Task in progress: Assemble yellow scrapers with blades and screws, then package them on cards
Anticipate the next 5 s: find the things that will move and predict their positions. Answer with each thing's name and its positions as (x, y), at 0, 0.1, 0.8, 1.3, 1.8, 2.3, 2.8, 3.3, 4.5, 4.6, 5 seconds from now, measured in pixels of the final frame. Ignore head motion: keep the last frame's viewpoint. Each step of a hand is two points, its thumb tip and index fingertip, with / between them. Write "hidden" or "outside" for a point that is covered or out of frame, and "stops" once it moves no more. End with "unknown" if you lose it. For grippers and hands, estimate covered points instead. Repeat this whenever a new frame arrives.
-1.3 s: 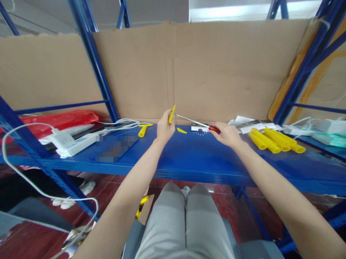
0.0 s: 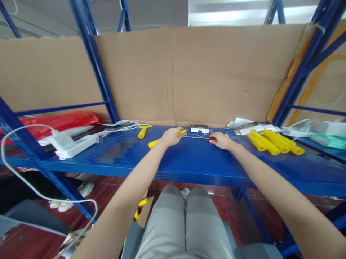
yellow scraper: (179, 135) (181, 137) (184, 141) (186, 140) (185, 140) (183, 139) (184, 140) (183, 139) (190, 134) stops
red-handled screwdriver: (209, 138) (208, 138) (220, 138) stops
left hand: (181, 134)/(183, 130) (183, 137)/(183, 134) (181, 144)/(187, 135) (183, 143)/(189, 136) (183, 143)/(188, 135) (183, 141)/(188, 134) (182, 142)/(187, 135) (182, 142)/(186, 134) (184, 138)/(194, 134) stops
right hand: (209, 139)/(208, 140) (209, 139)/(207, 139) (201, 137)/(202, 137) (200, 137)/(201, 136) (200, 130)/(198, 132) (188, 135)/(187, 137) (192, 137)/(191, 143) (191, 138)/(193, 144) (190, 133)/(190, 129) stops

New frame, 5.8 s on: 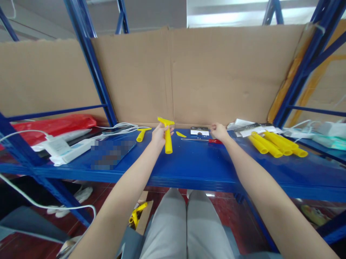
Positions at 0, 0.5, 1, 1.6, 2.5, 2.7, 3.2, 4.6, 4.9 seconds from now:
yellow scraper: (168, 135) (170, 137) (171, 137) (171, 137) (176, 143) (177, 146) stops
left hand: (170, 126)/(165, 117) (172, 128)/(169, 120) (174, 130)/(172, 121) (173, 130)/(170, 122) (181, 136)/(182, 128) (184, 140)/(186, 133) (187, 144)/(189, 139) (188, 143)/(189, 137) (189, 142)/(188, 134)
right hand: (212, 129)/(209, 126) (209, 134)/(206, 134) (209, 135)/(205, 134) (208, 137)/(206, 139) (201, 129)/(202, 130) (194, 128)/(196, 129) (188, 137)/(188, 138) (187, 135)/(187, 129) (185, 131)/(185, 127)

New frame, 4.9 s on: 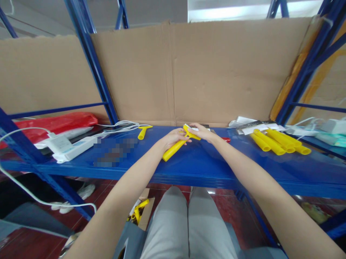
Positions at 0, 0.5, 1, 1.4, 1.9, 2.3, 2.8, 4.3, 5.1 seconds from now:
yellow scraper: (179, 145) (178, 142) (176, 139) (173, 139) (173, 139) (173, 139) (178, 145) stops
red-handled screwdriver: (225, 140) (225, 140) (225, 140) (211, 138) (210, 139) (212, 139) (221, 130) (218, 134) (219, 134)
left hand: (190, 140)/(189, 132) (187, 134)/(183, 127) (182, 131)/(178, 124) (181, 131)/(176, 124) (181, 131)/(175, 125) (180, 132)/(175, 125) (185, 139)/(186, 133) stops
right hand: (187, 129)/(187, 125) (189, 123)/(191, 116) unknown

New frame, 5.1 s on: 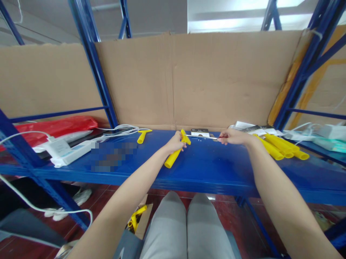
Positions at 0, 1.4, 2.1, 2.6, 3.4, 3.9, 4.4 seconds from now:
yellow scraper: (176, 152) (177, 152) (177, 152) (176, 151) (174, 126) (174, 124) (175, 120)
red-handled screwdriver: (217, 139) (220, 142) (220, 142) (219, 142) (210, 133) (211, 132) (211, 130)
left hand: (185, 144)/(184, 136) (185, 144)/(185, 136) (187, 145)/(185, 136) (183, 143)/(184, 135) (177, 128)/(176, 119) (177, 127)/(176, 118) (176, 125)/(176, 116)
right hand: (215, 141)/(221, 142) (216, 143)/(224, 146) (216, 143)/(224, 147) (213, 141)/(223, 146) (210, 136)/(211, 134) (212, 134)/(212, 132) (212, 132)/(212, 129)

